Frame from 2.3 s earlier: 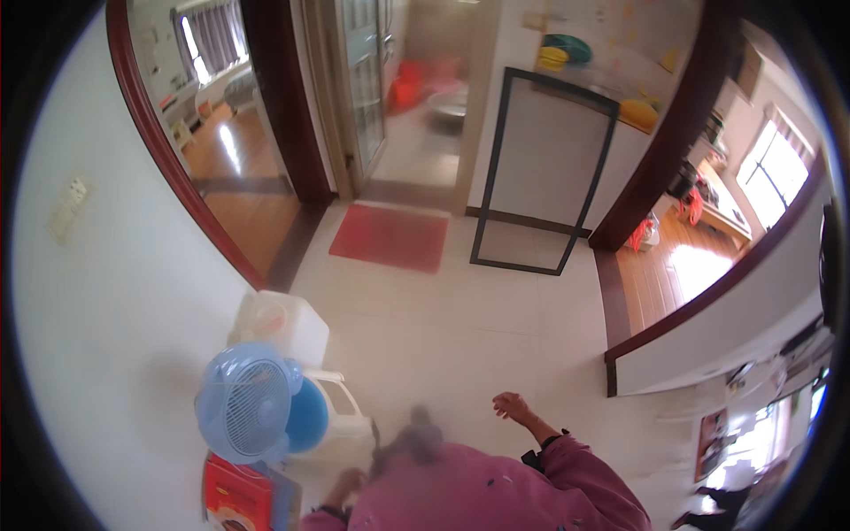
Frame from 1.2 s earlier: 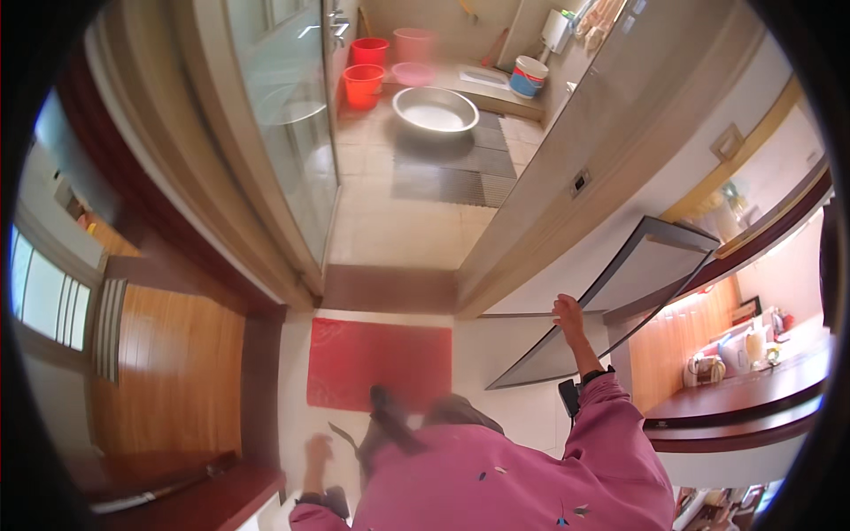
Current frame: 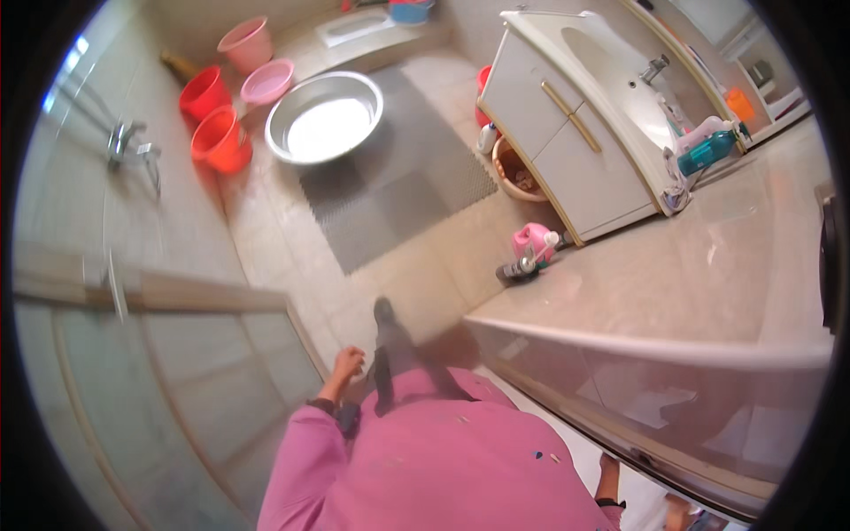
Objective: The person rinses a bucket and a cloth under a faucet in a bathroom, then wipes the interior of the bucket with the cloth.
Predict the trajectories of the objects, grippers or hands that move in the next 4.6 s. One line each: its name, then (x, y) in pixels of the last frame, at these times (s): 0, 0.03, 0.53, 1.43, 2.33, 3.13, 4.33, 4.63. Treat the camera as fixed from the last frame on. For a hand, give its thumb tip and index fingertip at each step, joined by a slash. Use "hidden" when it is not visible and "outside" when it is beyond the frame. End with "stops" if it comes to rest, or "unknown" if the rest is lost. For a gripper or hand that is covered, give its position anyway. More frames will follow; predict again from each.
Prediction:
white plastic bucket with a blue and red label: (410, 9) (410, 9) (410, 9) (410, 9) (410, 9) (416, 4) (468, 57) (472, 60)
left hand: (361, 357)/(365, 355) (362, 349)/(366, 348) (350, 209)/(353, 213) (359, 65)/(360, 69) (360, 33)/(359, 37) (364, 15)/(364, 20) (364, 9)/(364, 9) (369, 10)/(368, 11)
right hand: (622, 438)/(620, 429) (620, 441)/(618, 432) (535, 373)/(526, 371) (512, 111)/(509, 119) (496, 35)/(496, 40) (422, 1)/(425, 11) (453, 56)/(456, 66) (459, 60)/(461, 71)

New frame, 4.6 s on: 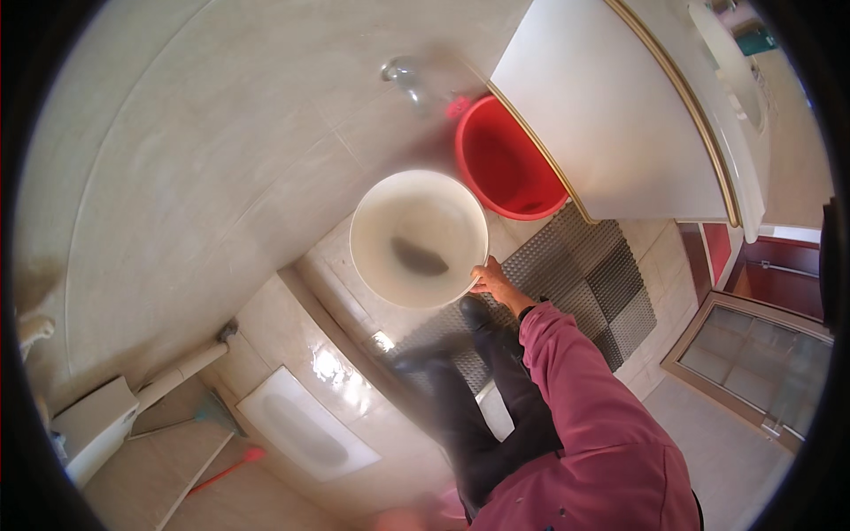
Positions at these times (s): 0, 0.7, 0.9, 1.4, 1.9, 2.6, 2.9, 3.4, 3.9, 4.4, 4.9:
white plastic bucket with a blue and red label: (418, 239) (431, 229) (430, 231) (430, 231) (430, 231) (412, 218) stops
chrome faucet lever handle: (410, 80) (410, 80) (410, 80) (418, 75) (429, 66) stops
left hand: (413, 482)/(413, 482) (449, 470)/(451, 470) (466, 478)/(464, 476) (460, 481)/(457, 476) (455, 464)/(452, 460) (453, 454)/(453, 450) (459, 450)/(459, 447) (475, 441)/(471, 440) (469, 451)/(470, 449) (486, 429)/(474, 422) (491, 428)/(476, 424)
right hand: (474, 273)/(475, 260) (490, 237)/(491, 225) (466, 140)/(469, 135) (430, 91)/(432, 92) (442, 82)/(443, 82) (466, 255)/(468, 248) (474, 242)/(478, 243) (505, 225)/(502, 228) (466, 69)/(456, 44) (455, 64)/(442, 50) (460, 64)/(450, 57)

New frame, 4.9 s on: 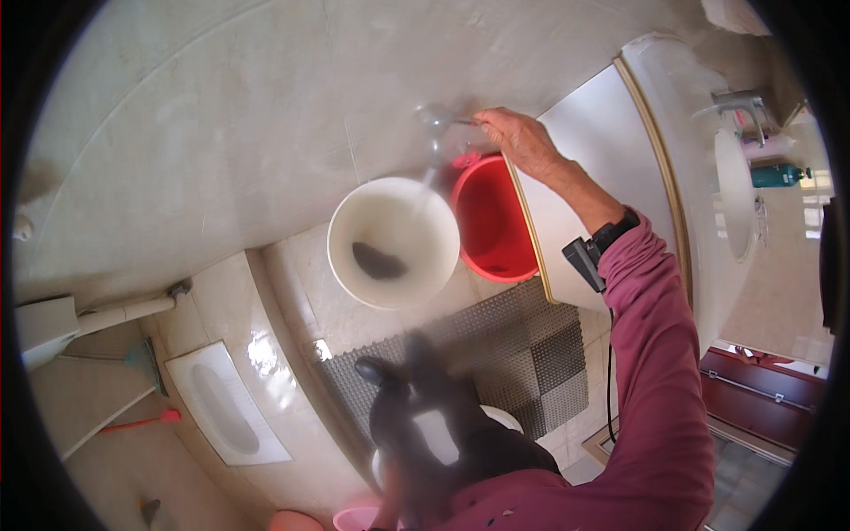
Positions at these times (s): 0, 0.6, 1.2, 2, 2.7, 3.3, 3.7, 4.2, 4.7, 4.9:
white plastic bucket with a blue and red label: (393, 243) (393, 243) (393, 243) (393, 243) (404, 240) (304, 348) (234, 406) (218, 433) (218, 423) (225, 444)
chrome faucet lever handle: (467, 121) (467, 119) (462, 116) (439, 146) stops
left hand: (407, 462)/(393, 454) (429, 469)/(401, 439) (417, 468)/(392, 437) (411, 456)/(389, 437) (425, 467)/(405, 444) (347, 464)/(336, 455) (314, 483)/(310, 475) (329, 468)/(330, 465) (343, 460)/(348, 460) (370, 457)/(374, 458)
right hand: (490, 128)/(484, 118) (490, 127)/(493, 121) (488, 122)/(487, 117) (458, 161)/(464, 164) (443, 288)/(439, 286) (374, 355)/(372, 341) (278, 390)/(283, 383) (240, 389)/(246, 380) (209, 354)/(216, 346) (208, 369)/(211, 361)

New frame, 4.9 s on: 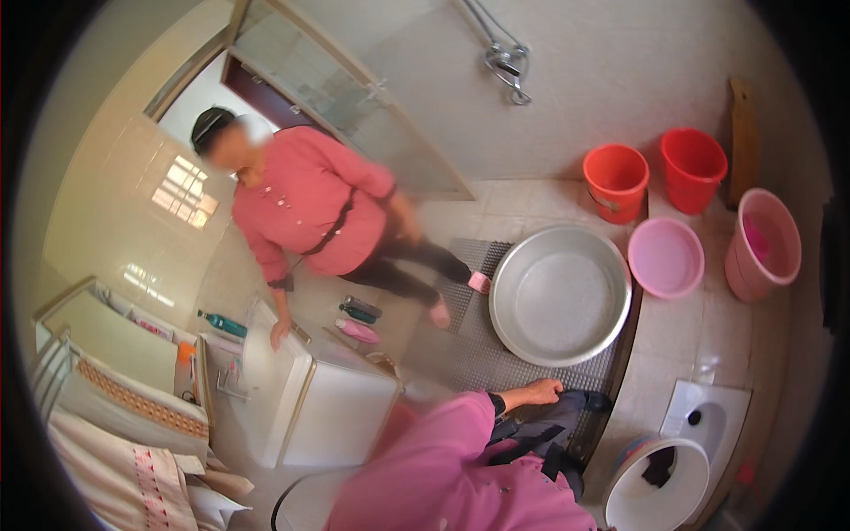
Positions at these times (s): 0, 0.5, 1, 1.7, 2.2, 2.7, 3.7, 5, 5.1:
dark brown cloth: (659, 466) (659, 466) (659, 466) (646, 464) (637, 463) (673, 488) hidden (666, 475) (670, 482)
left hand: (555, 399)/(559, 392) (539, 383)/(543, 373) (537, 394)/(541, 391) (544, 400)/(546, 397) (558, 401)/(560, 398) (544, 412)/(548, 408) (515, 395)/(516, 389) (528, 400)/(532, 398) (559, 397)/(561, 396)
right hand: (617, 525)/(610, 525) (627, 502)/(624, 504) (623, 482)/(619, 487) (647, 461)/(650, 468) (639, 464)/(638, 469) (658, 506)/(659, 513) (681, 498)/(682, 498) (651, 493)/(651, 495) (660, 493)/(660, 494)

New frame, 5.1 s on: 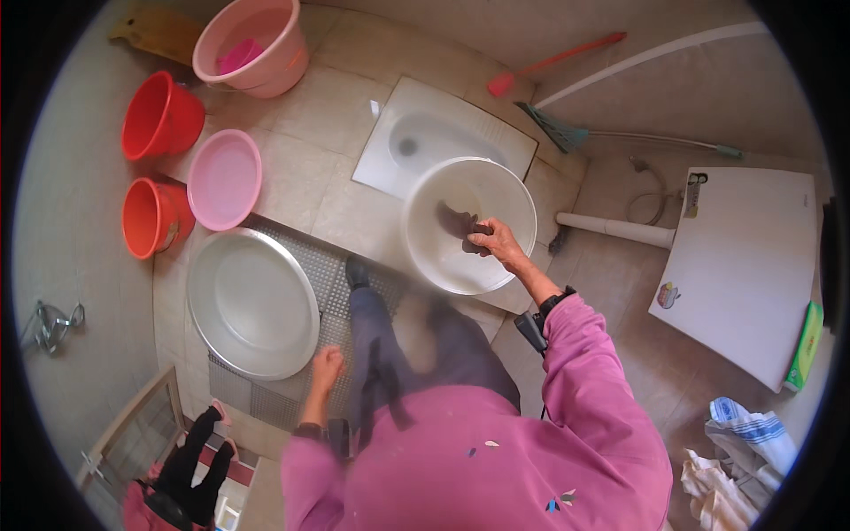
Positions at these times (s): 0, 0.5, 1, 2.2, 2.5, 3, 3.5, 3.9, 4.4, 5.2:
dark brown cloth: (464, 227) (446, 222) (436, 224) (453, 228) (451, 241) (418, 239) (423, 222) (439, 222) (440, 258) (466, 278)
left hand: (343, 361)/(342, 354) (371, 277)/(374, 259) (419, 271)/(422, 254) (441, 229)/(444, 235) (445, 224)/(447, 229) (441, 246)/(443, 239) (429, 240)/(426, 236) (439, 273)/(442, 267) (435, 266)/(439, 259) (456, 250)/(465, 257)
right hand: (475, 237)/(478, 232) (470, 219)/(473, 213) (457, 210)/(461, 206) (449, 229)/(457, 228) (452, 220)/(454, 221) (433, 237)/(440, 233) (426, 234)/(430, 232) (434, 250)/(435, 248) (435, 254)/(434, 251) (495, 321)/(488, 311)

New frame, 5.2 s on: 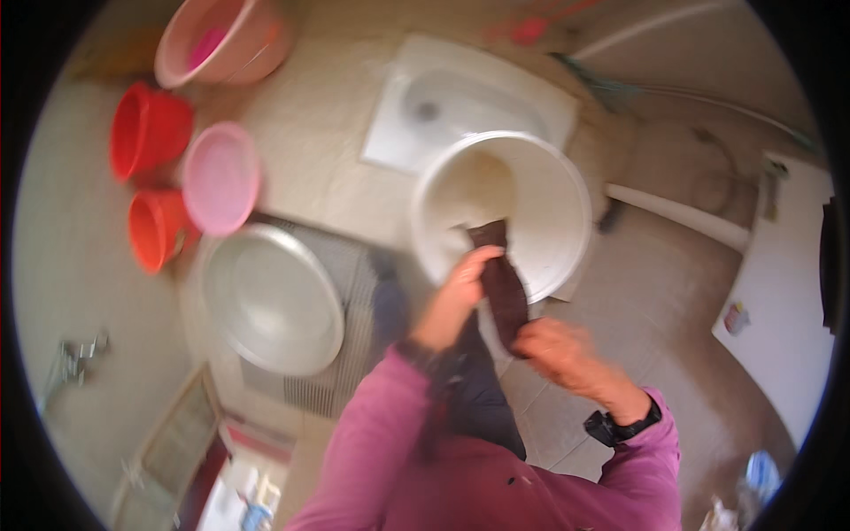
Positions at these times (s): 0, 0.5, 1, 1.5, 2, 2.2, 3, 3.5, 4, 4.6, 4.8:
dark brown cloth: (502, 288) (556, 256) (541, 247) (541, 260) (563, 271) (551, 273) (519, 247) (566, 291) (544, 265) (518, 247) (518, 247)
left hand: (492, 245)/(503, 252) (547, 248)/(571, 259) (558, 274)/(548, 281) (550, 270)/(554, 279) (552, 274)/(584, 287) (548, 277)/(563, 287) (524, 275)/(511, 265) (535, 319)/(575, 326) (546, 296)/(539, 293) (514, 269)/(501, 256) (512, 268)/(502, 249)
right hand: (533, 357)/(526, 347) (585, 232)/(545, 221) (534, 219)/(536, 219) (550, 231)/(543, 203) (591, 221)/(583, 203) (565, 210)/(558, 211) (520, 218)/(521, 223) (603, 267)/(570, 233) (542, 219)/(543, 235) (528, 217)/(521, 228) (535, 221)/(529, 227)

